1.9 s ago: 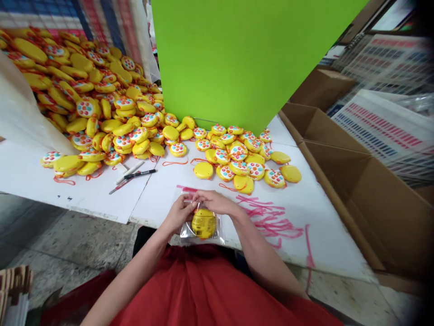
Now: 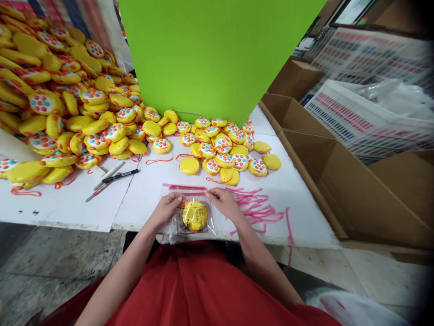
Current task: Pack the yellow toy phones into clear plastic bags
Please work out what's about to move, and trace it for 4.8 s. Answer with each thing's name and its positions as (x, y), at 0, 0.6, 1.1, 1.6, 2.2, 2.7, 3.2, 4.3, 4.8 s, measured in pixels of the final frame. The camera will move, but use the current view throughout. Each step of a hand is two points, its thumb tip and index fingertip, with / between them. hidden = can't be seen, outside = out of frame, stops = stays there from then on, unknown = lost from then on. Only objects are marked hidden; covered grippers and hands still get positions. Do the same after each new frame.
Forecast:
yellow toy phone: (195, 216) (196, 213) (196, 214) (276, 160) (275, 158) (294, 154) hidden hidden hidden
yellow toy phone: (262, 147) (262, 147) (262, 147) (262, 147) (262, 147) (262, 147) (262, 147) (200, 197) (206, 193)
clear plastic bag: (193, 217) (195, 215) (194, 216) (285, 159) (278, 156) (295, 150) hidden hidden hidden
left hand: (185, 198)/(185, 199) (185, 199)/(188, 195) (180, 198)/(178, 205) (191, 209)/(189, 207) (192, 205)/(189, 205) (191, 204)/(190, 206) (191, 205)/(190, 206) (194, 207)/(192, 207) (194, 209)/(194, 203)
right hand: (212, 193)/(210, 193) (212, 197)/(208, 191) (211, 192)/(208, 193) (287, 171)/(299, 164) (277, 164)/(286, 154) (294, 152)/(294, 152) (258, 148)/(268, 138) (208, 196)/(207, 190) (214, 195)/(213, 180)

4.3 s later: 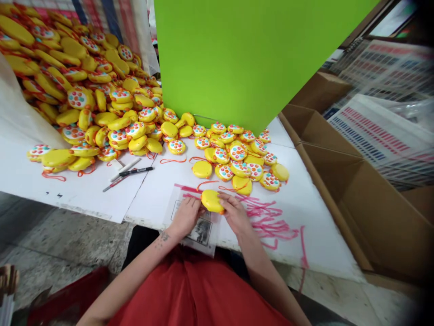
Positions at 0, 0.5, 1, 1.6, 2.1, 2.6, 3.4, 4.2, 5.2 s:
yellow toy phone: (213, 201) (219, 197) (204, 211) (203, 212) (202, 221) (207, 222) (205, 219) (203, 218) hidden
clear plastic bag: (197, 227) (197, 228) (199, 229) (200, 231) (203, 217) (208, 220) (206, 220) (203, 218) hidden
pink adhesive liner strip: hidden hidden hidden hidden (203, 194) (203, 194) (264, 202) hidden hidden
left hand: (204, 209)/(202, 209) (204, 212)/(205, 205) (204, 209)/(204, 208) (203, 209)/(202, 211) (196, 201)/(192, 192) (202, 202)/(206, 194) (197, 198)/(197, 199) (194, 198)/(194, 198) (200, 206)/(196, 209)
right hand: (221, 200)/(220, 195) (227, 200)/(227, 185) (206, 200)/(199, 194) (216, 203)/(210, 192) (220, 194)/(217, 185) (206, 197)/(200, 181) (270, 199)/(268, 197) (217, 199)/(216, 198) unknown

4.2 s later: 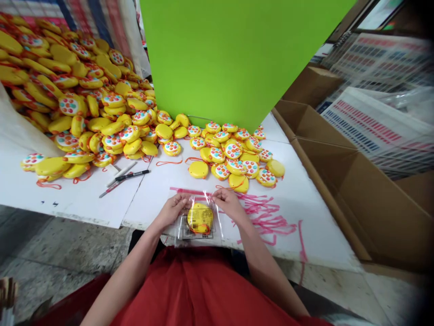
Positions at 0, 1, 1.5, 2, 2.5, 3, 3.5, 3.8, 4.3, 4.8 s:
yellow toy phone: (235, 167) (235, 167) (235, 166) (216, 172) (197, 202) (196, 211) (197, 217) (202, 219) (203, 218) (203, 222)
left hand: (190, 200)/(190, 199) (197, 207)/(193, 210) (202, 209)/(197, 206) (200, 204)/(196, 189) (197, 203)/(197, 202) (199, 202)/(196, 204) (190, 196)/(188, 195) (196, 198)/(199, 198) (195, 199)/(200, 198) (199, 201)/(204, 198)

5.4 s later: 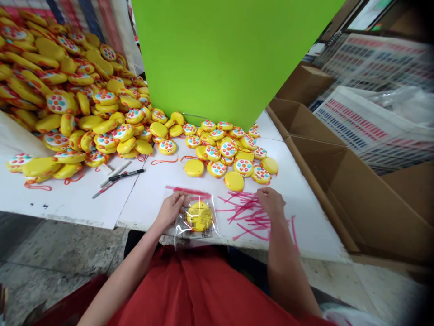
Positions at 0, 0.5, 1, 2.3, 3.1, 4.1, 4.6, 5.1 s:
yellow toy phone: (199, 216) (199, 216) (199, 216) (235, 190) hidden hidden hidden hidden
yellow toy phone: (234, 181) (234, 181) (234, 181) hidden (228, 182) (197, 204) (196, 212) (195, 220)
clear plastic bag: (197, 218) (196, 218) (196, 218) (240, 190) hidden hidden hidden hidden
pink adhesive liner strip: (254, 194) (273, 194) hidden hidden hidden hidden hidden hidden
left hand: (186, 196)/(188, 197) (187, 198)/(188, 201) (186, 197)/(187, 201) (188, 201)/(183, 206) (198, 207)/(194, 202) (196, 205)/(194, 205) (198, 204)/(196, 205) (184, 196)/(174, 184)
right hand: (259, 193)/(260, 191) (282, 190)/(278, 187) (257, 190)/(254, 185) (263, 186)/(261, 182) (227, 182)/(236, 170) (205, 188)/(202, 187) (209, 196)/(204, 186) (214, 193)/(211, 183)

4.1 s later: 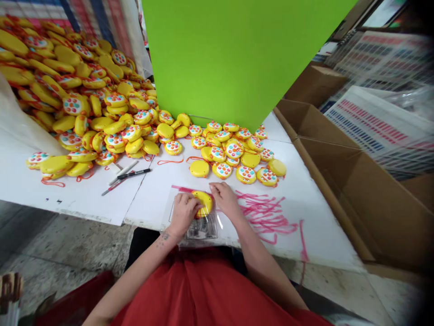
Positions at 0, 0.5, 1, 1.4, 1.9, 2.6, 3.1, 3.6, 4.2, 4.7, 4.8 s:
yellow toy phone: (202, 204) (201, 211) (200, 219) (203, 216) (202, 215) (203, 212) stops
clear plastic bag: (201, 222) (200, 224) (200, 214) (202, 214) (202, 215) (203, 212) (201, 212) stops
pink adhesive liner strip: hidden hidden (199, 191) (203, 192) (199, 189) (259, 192) (252, 189) hidden hidden hidden hidden
left hand: (201, 204)/(199, 204) (203, 204)/(201, 204) (190, 195)/(179, 183) (196, 196)/(198, 199) (201, 196)/(207, 195) (191, 193)/(193, 194) (193, 198)/(191, 200) stops
right hand: (210, 188)/(207, 187) (214, 196)/(209, 186) (219, 193)/(216, 183) (216, 191)/(212, 183) (204, 191)/(196, 181) (266, 189)/(262, 187) (260, 184)/(259, 177) unknown

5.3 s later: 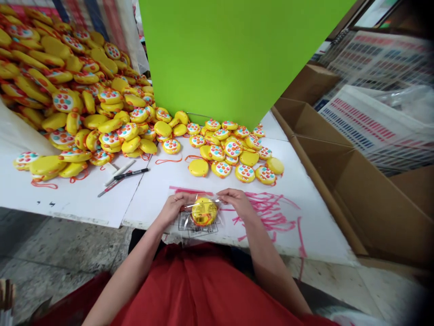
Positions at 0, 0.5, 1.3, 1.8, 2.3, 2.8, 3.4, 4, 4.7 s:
yellow toy phone: (245, 173) (245, 173) (245, 173) (243, 174) (214, 183) (199, 209) (199, 223) (206, 217) (212, 220)
clear plastic bag: hidden hidden (195, 222) (196, 219) (196, 222) (197, 224) (201, 220) (202, 214) (208, 218)
left hand: (190, 199)/(193, 198) (194, 201)/(181, 206) (200, 208)/(198, 204) (198, 202)/(197, 205) (201, 205)/(202, 201) (199, 203)/(199, 203) (198, 199)/(196, 199) (197, 198)/(196, 201) (202, 199)/(206, 197)
right hand: (221, 198)/(217, 195) (217, 196)/(215, 196) (248, 172)/(254, 165) (240, 180)/(242, 168) (217, 188)/(222, 178) (205, 191)/(203, 191) (213, 193)/(209, 184) (215, 193)/(213, 180) (212, 192)/(208, 180)

